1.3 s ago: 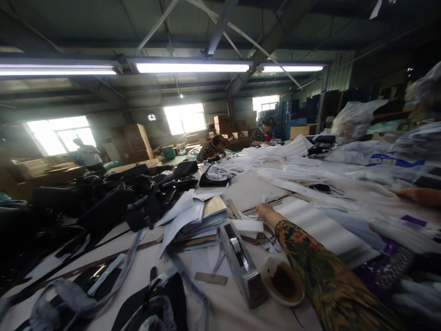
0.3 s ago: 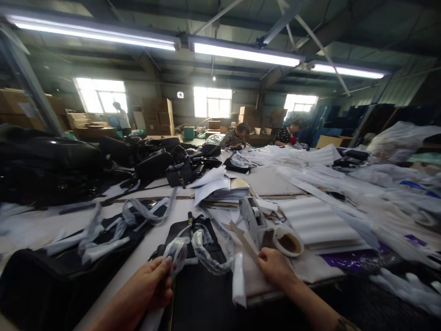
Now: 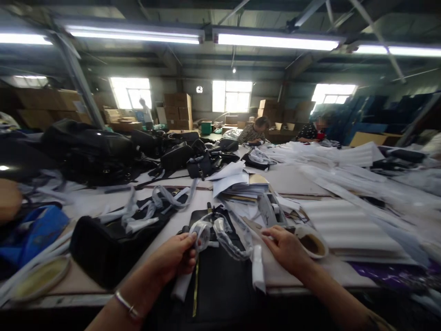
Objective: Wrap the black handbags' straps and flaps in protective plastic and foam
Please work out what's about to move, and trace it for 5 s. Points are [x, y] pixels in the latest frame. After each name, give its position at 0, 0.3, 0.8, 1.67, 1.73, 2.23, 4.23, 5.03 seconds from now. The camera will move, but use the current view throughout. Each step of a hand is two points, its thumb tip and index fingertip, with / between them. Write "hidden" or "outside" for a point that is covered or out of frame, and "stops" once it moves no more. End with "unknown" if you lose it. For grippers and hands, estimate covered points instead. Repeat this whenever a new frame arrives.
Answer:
black handbag with wrapped straps: [215, 268] [215, 264] [215, 266] [210, 258] [211, 258] [213, 265] hidden [209, 273]
long flat brown strip: [258, 233] [266, 248] [266, 248] [266, 248] [266, 248] [266, 248] [266, 248] hidden
short flat metal plate: [250, 222] [250, 222] [250, 222] [250, 222] [250, 222] [250, 222] [249, 209] outside
left hand: [202, 233]/[197, 244] [206, 230]/[202, 243] [195, 245]/[192, 245] [198, 280]/[197, 286] [198, 279]/[198, 285] [198, 290]/[199, 277] unknown
right hand: [263, 238]/[260, 237] [207, 231]/[207, 242] [200, 232]/[209, 238] [197, 267]/[202, 270] [196, 270]/[202, 275] [199, 278]/[201, 293] [252, 212]/[248, 214] outside

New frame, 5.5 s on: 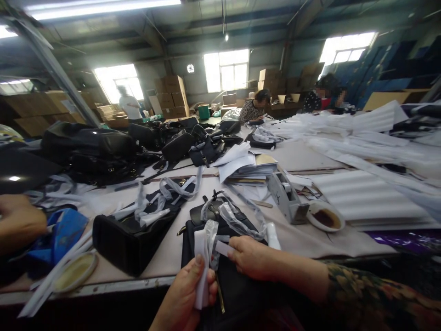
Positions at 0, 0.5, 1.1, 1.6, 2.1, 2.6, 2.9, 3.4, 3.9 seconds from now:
black handbag with wrapped straps: [220, 257] [216, 251] [204, 258] [204, 258] [205, 264] [210, 268] [210, 274] [215, 273] [213, 279]
short flat metal plate: [225, 249] hidden hidden hidden [232, 274] hidden hidden hidden hidden
left hand: [208, 256]/[210, 265] [209, 259]/[218, 272] [210, 267]/[223, 278] [212, 269]/[223, 275] [205, 264]/[216, 277] [214, 270]/[222, 299] [214, 275]/[225, 296] [225, 268]/[231, 271] [223, 270]/[228, 289]
right hand: [224, 256]/[231, 263] [213, 262]/[212, 266] [207, 275]/[200, 270] [204, 269]/[204, 272] [235, 305]/[220, 269] [212, 274]/[216, 277] [213, 274]/[212, 284] [210, 272]/[215, 283] [210, 283]/[211, 284]

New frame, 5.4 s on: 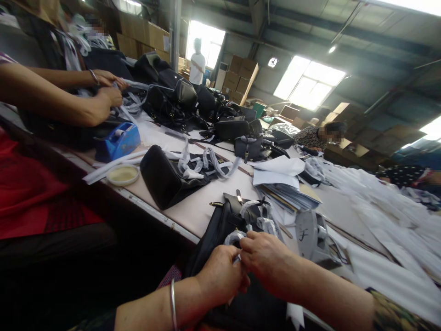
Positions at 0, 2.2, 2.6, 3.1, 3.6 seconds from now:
black handbag with wrapped straps: [241, 257] hidden [250, 251] [243, 250] [244, 251]
right hand: [247, 273]/[247, 272] [336, 270]/[336, 277] [256, 250]/[256, 263] [243, 243]/[251, 260] [243, 244]/[251, 260]

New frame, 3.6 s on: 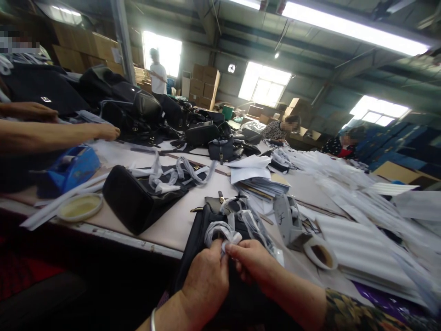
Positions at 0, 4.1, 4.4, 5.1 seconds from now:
black handbag with wrapped straps: [226, 253] [219, 230] [232, 251] [227, 232]
white foam sheet: [362, 250] [274, 259] [302, 234] [278, 257]
left hand: [226, 252]/[229, 248] [227, 237]/[219, 237] [231, 234]/[221, 238] [231, 233]/[220, 236]
right hand: [224, 246]/[233, 259] [328, 298]/[304, 278] [356, 252]/[347, 253] [314, 252]/[312, 250]

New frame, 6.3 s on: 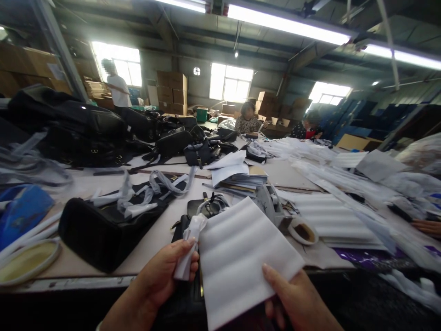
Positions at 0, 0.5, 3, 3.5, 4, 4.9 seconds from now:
black handbag with wrapped straps: [194, 253] [190, 255] hidden hidden [197, 238] [188, 251]
white foam sheet: [245, 258] [234, 263] [248, 240] [243, 233] [245, 273] [232, 273]
right hand: [260, 265]/[262, 292] [239, 279]/[239, 306] [265, 231]/[264, 215] [258, 242]/[247, 232] [267, 249]/[252, 235] [248, 246]/[237, 232]

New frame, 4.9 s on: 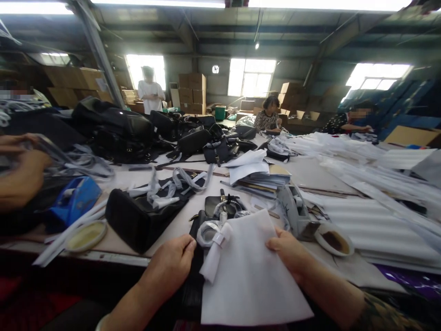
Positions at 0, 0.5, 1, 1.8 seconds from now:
white foam sheet: [249, 271] [250, 277] [246, 256] hidden
left hand: [200, 244]/[198, 259] [209, 265]/[201, 271] [209, 237]/[209, 241] [204, 225]/[200, 237]
right hand: [267, 247]/[256, 232] [266, 250]/[257, 236] [263, 248]/[264, 222] unknown

